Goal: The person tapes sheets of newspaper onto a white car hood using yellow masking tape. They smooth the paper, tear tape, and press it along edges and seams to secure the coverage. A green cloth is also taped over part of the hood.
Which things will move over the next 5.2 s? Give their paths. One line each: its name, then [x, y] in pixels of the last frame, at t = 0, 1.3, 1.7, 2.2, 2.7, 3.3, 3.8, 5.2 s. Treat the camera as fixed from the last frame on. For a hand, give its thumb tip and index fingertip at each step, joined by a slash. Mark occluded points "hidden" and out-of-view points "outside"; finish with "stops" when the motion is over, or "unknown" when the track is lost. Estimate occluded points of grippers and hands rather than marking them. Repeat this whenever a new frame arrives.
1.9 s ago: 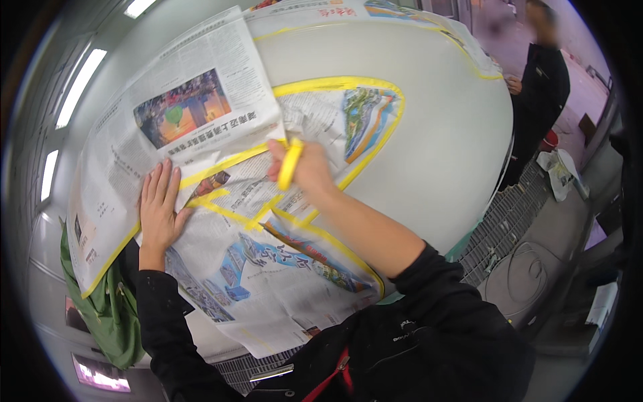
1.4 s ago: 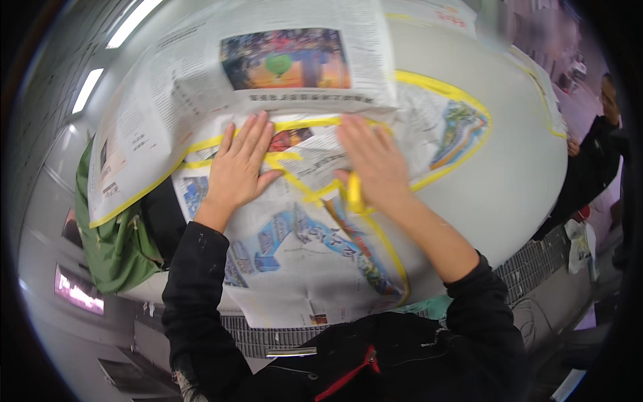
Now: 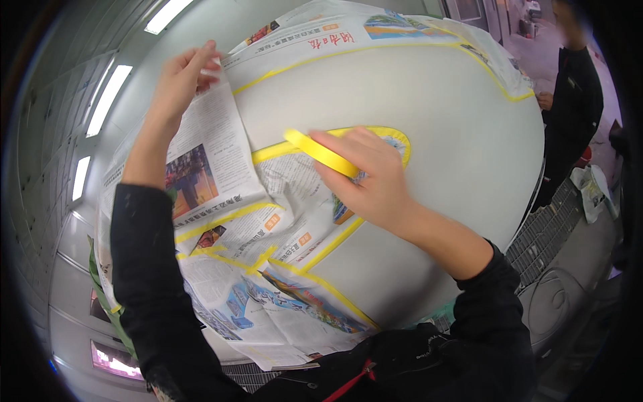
yellow masking tape roll: [321, 154] [219, 123] [240, 143] [246, 122] [291, 104] [354, 85] [311, 176] [303, 269]
left hand: [207, 46]/[213, 55] [222, 66]/[219, 68] [229, 63]/[224, 63] [239, 92]/[232, 80] [235, 93]/[229, 77] [240, 174]/[243, 165] [285, 207]/[295, 202] [268, 188]/[257, 167]
right hand: [322, 169]/[311, 136] [231, 173]/[207, 107] [250, 190]/[230, 133] [261, 163]/[245, 99] [114, 151]/[112, 140] [403, 45]/[352, 47] [360, 119]/[321, 146] [290, 245]/[296, 255]

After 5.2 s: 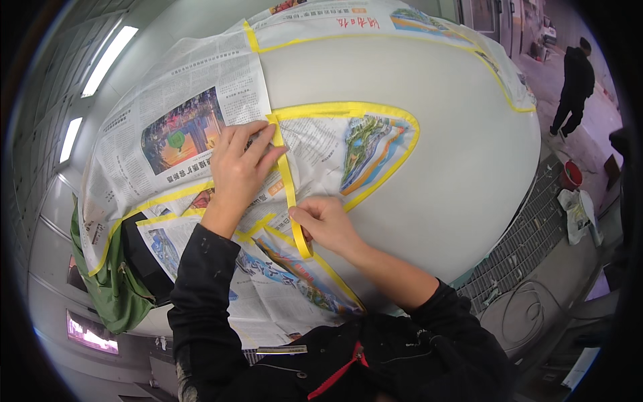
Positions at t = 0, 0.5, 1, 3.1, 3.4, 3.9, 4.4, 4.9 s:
yellow masking tape roll: [300, 239] [245, 277] [301, 360] [521, 359] [542, 335] [481, 369] [485, 363] [550, 333]
green masking film roll with yellow tape edge: hidden hidden hidden [488, 365] [488, 365] [488, 365] [498, 355] [513, 339]
left hand: [277, 150]/[271, 126] [284, 160]/[278, 126] [295, 187]/[288, 145] [518, 344]/[515, 344] [536, 299]/[534, 296] [475, 334]/[473, 333] [474, 348]/[475, 347] [547, 320]/[550, 310]
right hand: [291, 213]/[295, 224] [252, 293]/[252, 289] [286, 359]/[284, 356] [517, 363]/[524, 350] [540, 340]/[542, 335] [485, 368]/[485, 366] [489, 361]/[489, 360] [544, 327]/[548, 320]

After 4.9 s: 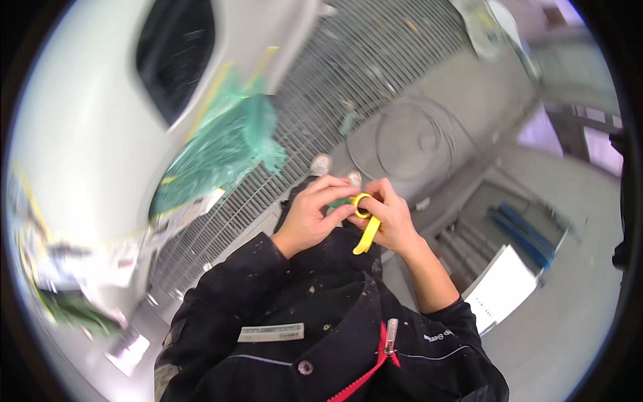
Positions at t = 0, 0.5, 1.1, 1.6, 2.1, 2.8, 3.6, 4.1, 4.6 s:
yellow masking tape roll: [369, 234] [255, 308] [200, 332] [159, 315] [114, 315] [56, 287] [54, 270] [81, 275] [88, 266]
green masking film roll with yellow tape edge: [344, 205] [253, 271] [212, 275] [168, 286] [104, 323] [43, 301] [59, 264] [89, 262] [91, 253]
left hand: [348, 209]/[353, 188] [222, 301]/[220, 301] [185, 319]/[179, 315] [138, 311]/[139, 312] unknown
right hand: [350, 218]/[359, 207] [241, 310]/[237, 297] [190, 328]/[184, 323] [153, 316]/[149, 308] [111, 316]/[108, 312] [51, 288]/[51, 284] [47, 270]/[52, 268] [71, 270]/[76, 268] [80, 266]/[84, 260]

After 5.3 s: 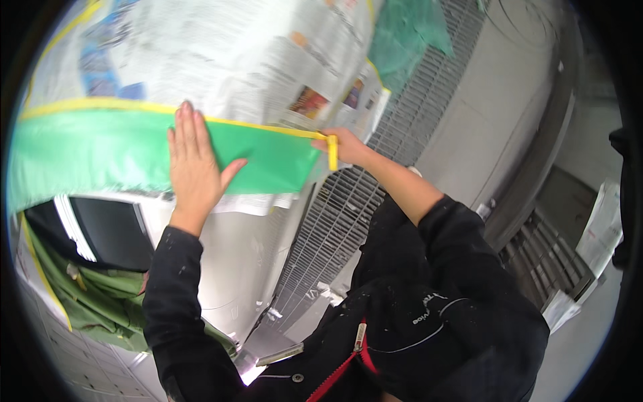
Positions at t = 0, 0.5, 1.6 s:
yellow masking tape roll: [333, 152] [348, 146] [366, 142]
green masking film roll with yellow tape edge: [310, 166] [337, 152] [357, 148]
left hand: [244, 161]/[202, 111] [318, 164]/[311, 125] [344, 148]/[343, 127]
right hand: [315, 145]/[319, 147] [337, 140]/[340, 142] [359, 140]/[361, 141]

